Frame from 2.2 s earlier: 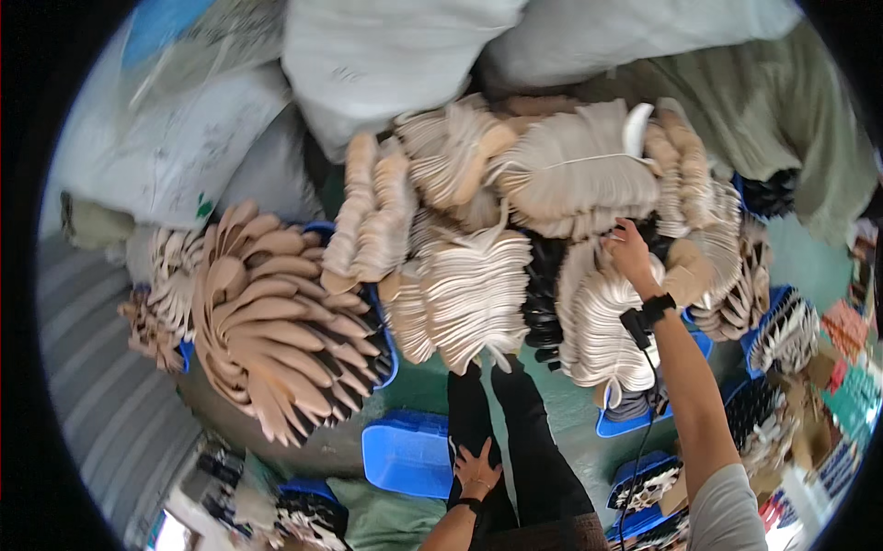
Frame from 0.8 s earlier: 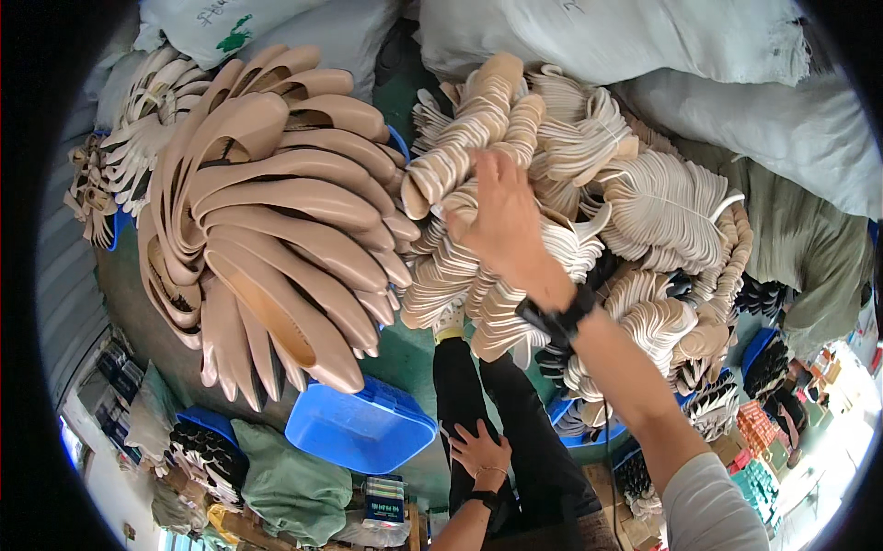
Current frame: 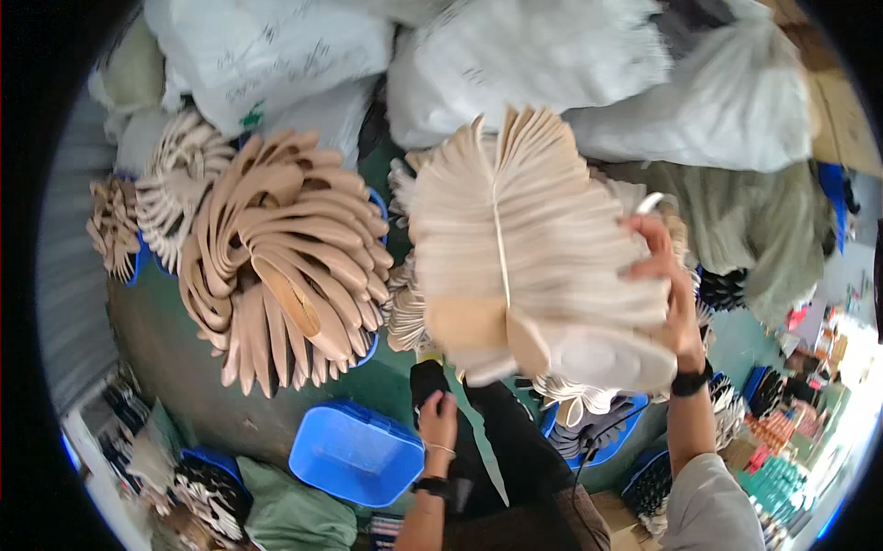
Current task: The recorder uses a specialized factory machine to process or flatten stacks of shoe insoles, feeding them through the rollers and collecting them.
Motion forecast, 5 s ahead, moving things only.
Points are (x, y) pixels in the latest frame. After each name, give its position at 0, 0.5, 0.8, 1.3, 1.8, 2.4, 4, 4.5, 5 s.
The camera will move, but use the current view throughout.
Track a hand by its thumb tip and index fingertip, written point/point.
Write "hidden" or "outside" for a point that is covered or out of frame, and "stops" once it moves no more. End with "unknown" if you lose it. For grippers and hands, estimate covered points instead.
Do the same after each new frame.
tied bundle of beige insoles: (531, 248) outside outside outside outside outside outside stops
left hand: (451, 398)/(442, 390) (563, 468)/(567, 425) (593, 540)/(594, 509) outside outside outside outside stops

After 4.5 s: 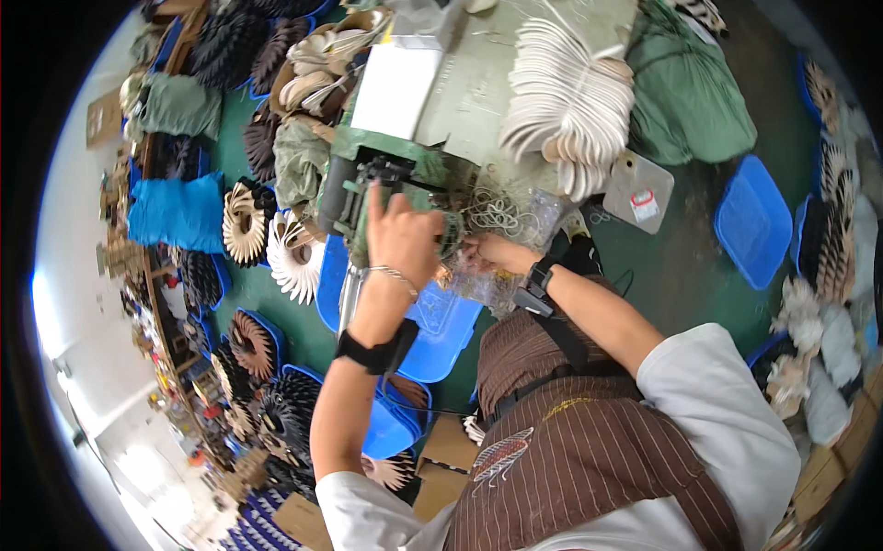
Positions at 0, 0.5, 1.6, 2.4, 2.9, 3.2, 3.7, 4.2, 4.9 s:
tied bundle of beige insoles: (568, 103) (568, 103) (568, 103) (568, 103) (568, 103) (551, 101) (540, 103) (546, 106) (539, 108)
left hand: (419, 251)/(426, 241) (387, 244)/(392, 229) (621, 240)/(617, 221) (528, 343)/(514, 332) (453, 233)/(408, 222) (508, 252)/(466, 225) (545, 86)/(519, 66) (544, 117)/(517, 96) (572, 119)/(550, 99)
right hand: (464, 261)/(454, 252) (578, 247)/(562, 237) (681, 267)/(673, 258) (663, 236)/(655, 228) (657, 199)/(647, 183) (598, 78)/(599, 50) (549, 95)/(538, 29) (548, 102)/(532, 37) (555, 98)/(540, 24)

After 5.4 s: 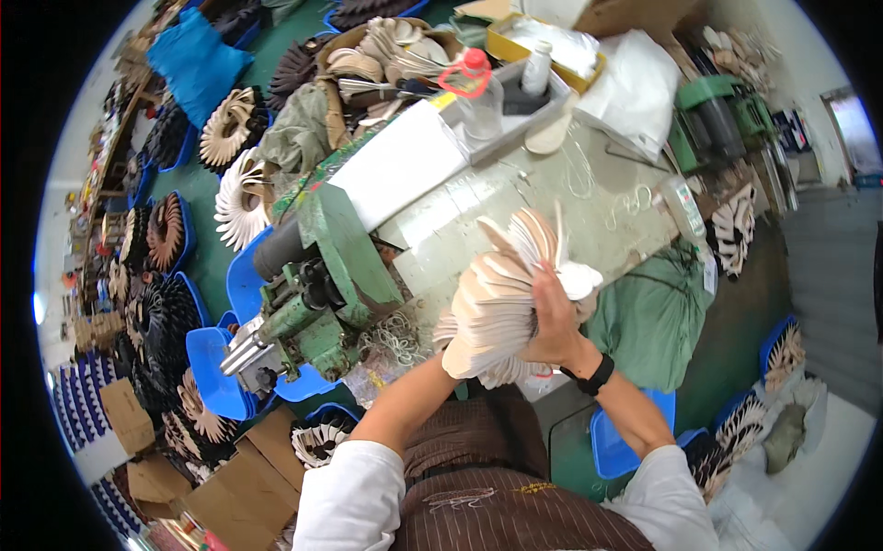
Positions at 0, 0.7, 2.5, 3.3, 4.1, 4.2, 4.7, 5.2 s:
tied bundle of beige insoles: (504, 310) (477, 327) stops
stack of beige insoles: (504, 296) (528, 291) (232, 464) (235, 458) (223, 447) (223, 443) (223, 425) (227, 439)
beige insole: hidden hidden hidden hidden (184, 484) (184, 481) (195, 473) (257, 406)
beige insole: hidden hidden hidden hidden hidden hidden (211, 422) (194, 407)
left hand: (519, 304)/(529, 276) (543, 291)/(542, 267) (215, 481)/(218, 455) (252, 471)/(254, 434) (245, 469)/(219, 435) (243, 461)/(219, 431) (220, 439)/(214, 416) (220, 452)/(222, 427)
right hand: (507, 334)/(545, 270) (515, 316)/(581, 239) (256, 494)/(252, 443) (250, 502)/(234, 462) (243, 477)/(238, 459) (243, 473)/(237, 456) (253, 466)/(249, 440) (311, 394)/(308, 386)

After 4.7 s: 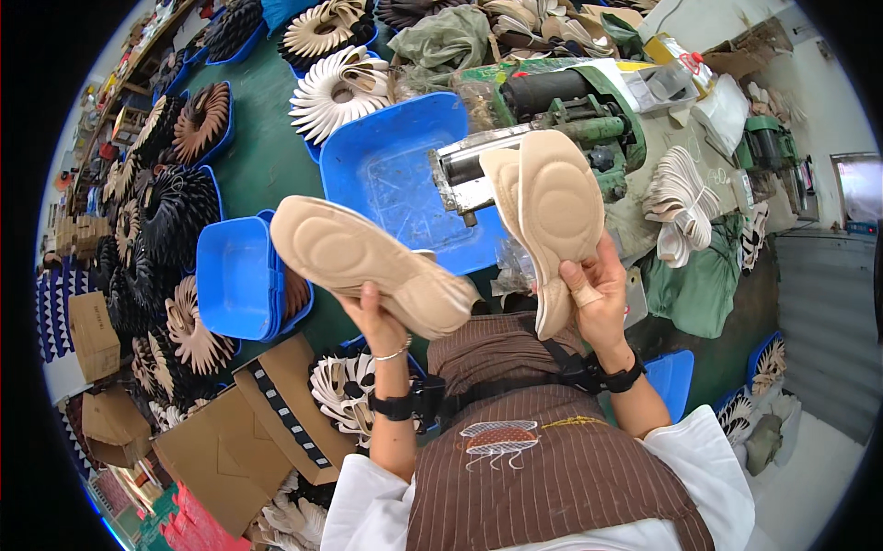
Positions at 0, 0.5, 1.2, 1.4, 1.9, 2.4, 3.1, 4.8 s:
stack of beige insoles: (370, 266) (347, 300) (415, 281) (430, 270) (419, 260) (407, 254) (360, 285) (375, 263)
beige insole: (559, 220) (515, 213) (495, 155) (377, 207) stops
beige insole: (505, 186) (477, 154) (437, 112) (437, 112) hidden hidden hidden hidden
beige insole: hidden hidden hidden hidden (454, 235) (479, 220) (528, 226) hidden
left hand: (372, 280)/(335, 259) (333, 320)/(335, 285) (412, 299)/(386, 266) (439, 288)/(393, 261) (462, 282)/(376, 260) (462, 272)/(360, 266) (362, 287)/(318, 282) (384, 261)/(323, 263)
right hand: (564, 265)/(569, 222) (529, 237)/(526, 228) (518, 215)/(514, 211) (478, 264)/(478, 236) (473, 281)/(494, 255) (499, 263)/(507, 233) (535, 233)/(534, 221) (540, 246)/(538, 228)

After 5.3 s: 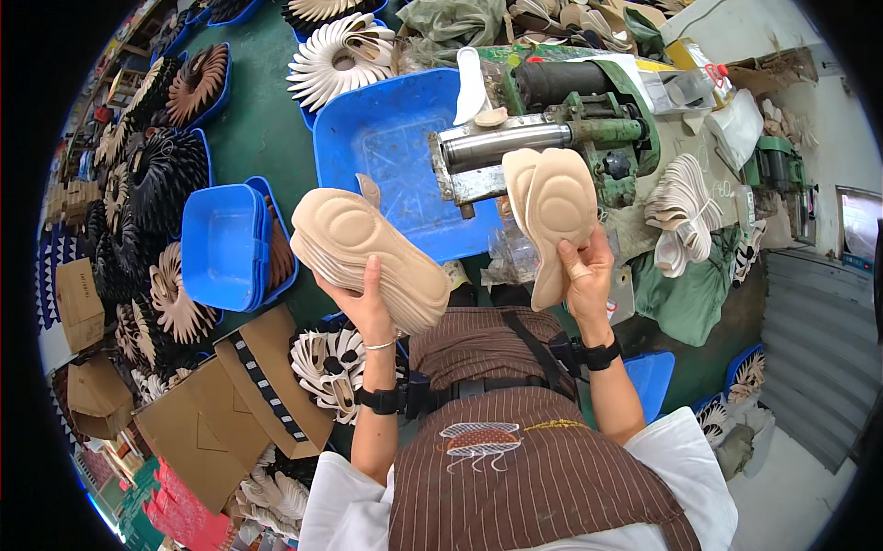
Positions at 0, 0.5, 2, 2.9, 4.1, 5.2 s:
stack of beige insoles: (368, 258) (387, 264) (395, 262) (416, 255) (399, 266) (425, 247)
beige insole: (560, 220) (539, 221) hidden hidden hidden hidden
left hand: (373, 259)/(319, 252) (383, 266)/(344, 245) (372, 261)/(347, 241) (427, 263)/(402, 233) (392, 271)/(410, 235) (474, 270)/(448, 234)
right hand: (563, 241)/(573, 213) (542, 225)/(541, 213) (536, 203)/(542, 191) (510, 242)/(520, 226) (534, 234)/(545, 222) (488, 259)/(495, 240)

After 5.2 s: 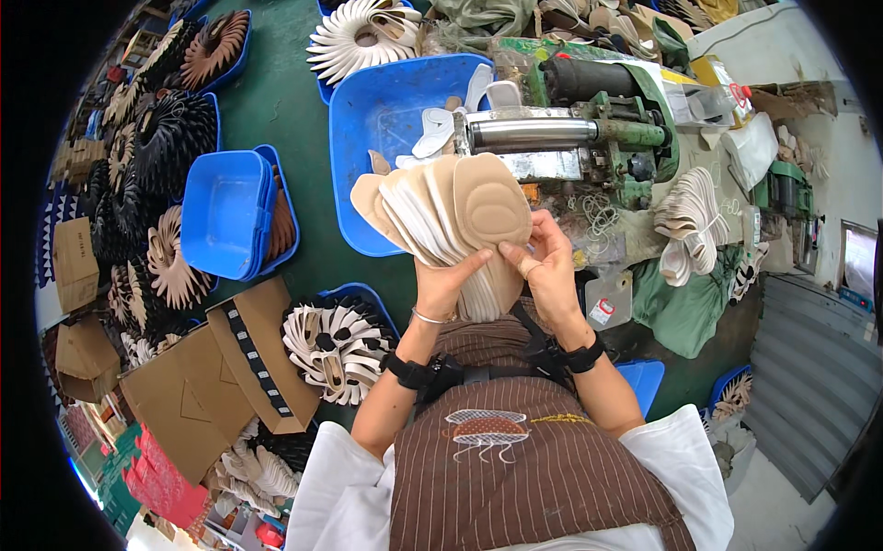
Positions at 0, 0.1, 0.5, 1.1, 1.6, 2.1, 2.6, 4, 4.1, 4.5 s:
stack of beige insoles: (439, 227) (430, 228) (430, 240) (429, 225) (418, 234) (440, 234) (427, 222) (435, 220) (435, 220) (437, 226)
beige insole: (493, 218) (502, 221) (560, 164) (506, 96) hidden hidden hidden hidden hidden hidden
beige insole: hidden hidden hidden hidden (551, 188) (526, 146) hidden hidden hidden hidden
beige insole: hidden hidden hidden hidden hidden hidden hidden (526, 152) (514, 121) hidden
beige insole: hidden hidden hidden hidden hidden hidden hidden hidden (459, 211) (531, 163)
left hand: (486, 255)/(463, 216) (478, 250)/(459, 215) (436, 261)/(456, 223) (473, 250)/(454, 216) (428, 241)/(444, 211) (466, 253)/(454, 221) (477, 239)/(469, 214) (458, 228)/(456, 209) (464, 228)/(459, 209) (459, 228)/(463, 214)
right hand: (502, 245)/(511, 227) (508, 246)/(520, 227) (562, 186)/(567, 176) (479, 234)/(483, 213) (561, 195)/(564, 186) (517, 199)/(509, 197) (537, 226)/(541, 211) (522, 187)/(513, 190) (483, 222)/(479, 222) (534, 190)/(529, 184)

